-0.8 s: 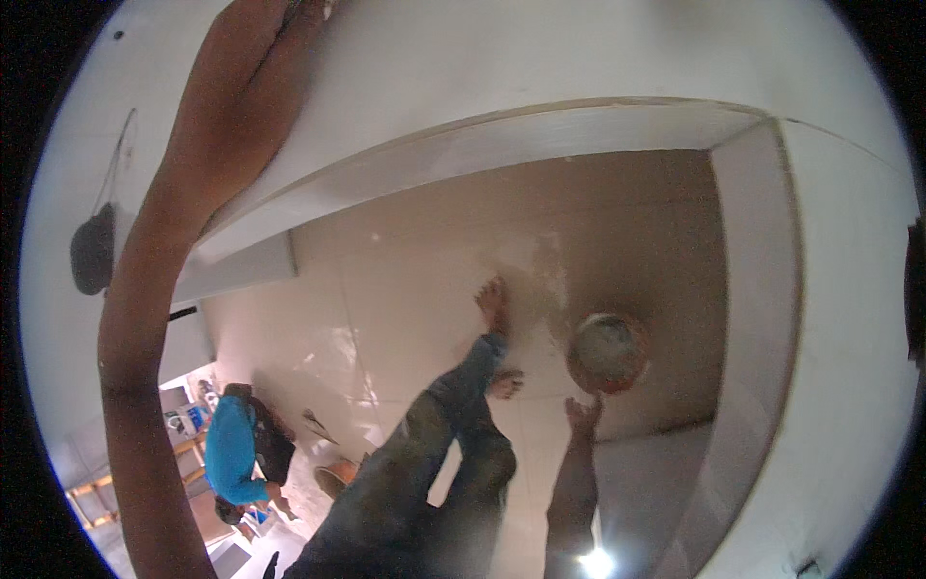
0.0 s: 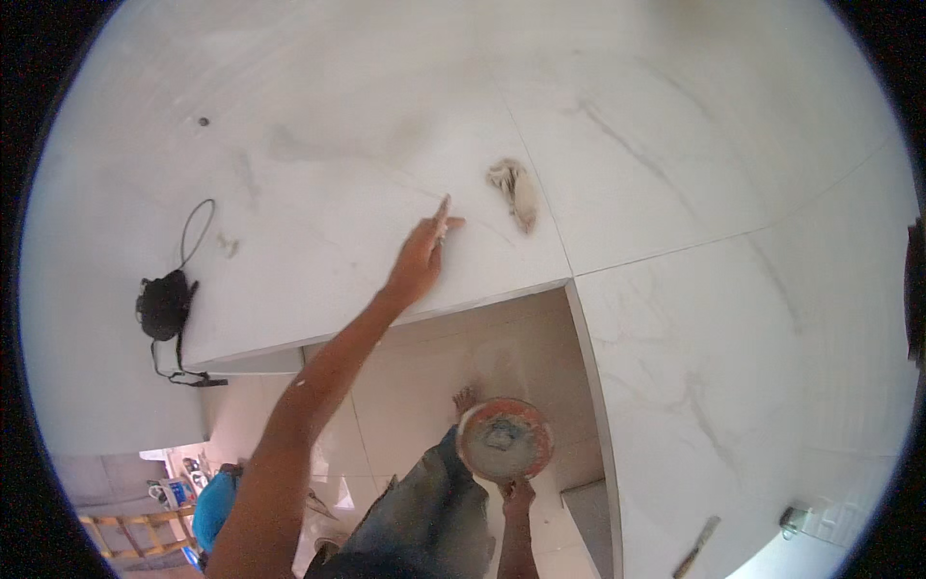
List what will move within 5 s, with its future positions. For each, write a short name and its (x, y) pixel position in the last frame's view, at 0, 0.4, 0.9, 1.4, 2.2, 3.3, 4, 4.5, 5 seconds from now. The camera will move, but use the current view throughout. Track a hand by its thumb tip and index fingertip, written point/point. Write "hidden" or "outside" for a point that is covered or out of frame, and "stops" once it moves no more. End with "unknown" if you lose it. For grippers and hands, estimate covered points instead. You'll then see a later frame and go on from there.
orange basin of grout: (505, 440) (448, 423) (435, 241) (444, 225) (441, 212) (436, 272) (445, 313) (448, 318) (459, 310)
small blue grout spreader: (501, 434) (501, 434) (501, 434) (501, 434) hidden (586, 140) (553, 127) (535, 148) (553, 129)
left hand: (437, 238)/(447, 196) (362, 303)/(384, 307) (328, 227)/(348, 245) (352, 229)/(358, 232) (350, 209)/(355, 216) (339, 296)/(354, 293) (353, 335)/(355, 336) (355, 338)/(356, 340) (365, 329)/(364, 332)
right hand: (519, 473)/(512, 476) (506, 482)/(498, 478) (501, 216)/(502, 229) (414, 196)/(401, 181) (424, 235)/(413, 233) (541, 87)/(540, 89) (526, 103)/(528, 97) (514, 117)/(511, 109) (533, 103)/(523, 97)

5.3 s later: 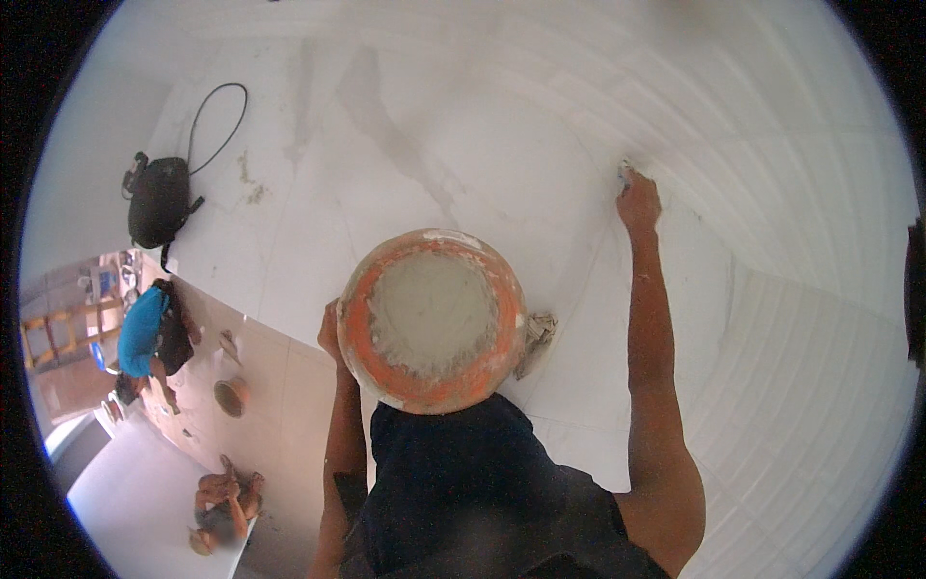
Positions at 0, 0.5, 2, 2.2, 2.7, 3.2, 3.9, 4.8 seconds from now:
orange basin of grout: (431, 320) (424, 320) (425, 327) (426, 329) (431, 328) (431, 320) (424, 304) (413, 301)
small blue grout spreader: (625, 174) (613, 222) (631, 187) (599, 190) (616, 194) (615, 226) (550, 277) (602, 183)
right hand: (632, 189)/(628, 174) (621, 234)/(611, 217) (619, 198)/(627, 189) (601, 200)/(608, 187) (614, 205)/(619, 193) (608, 234)/(615, 222) (549, 281)/(553, 274) (595, 186)/(596, 187)

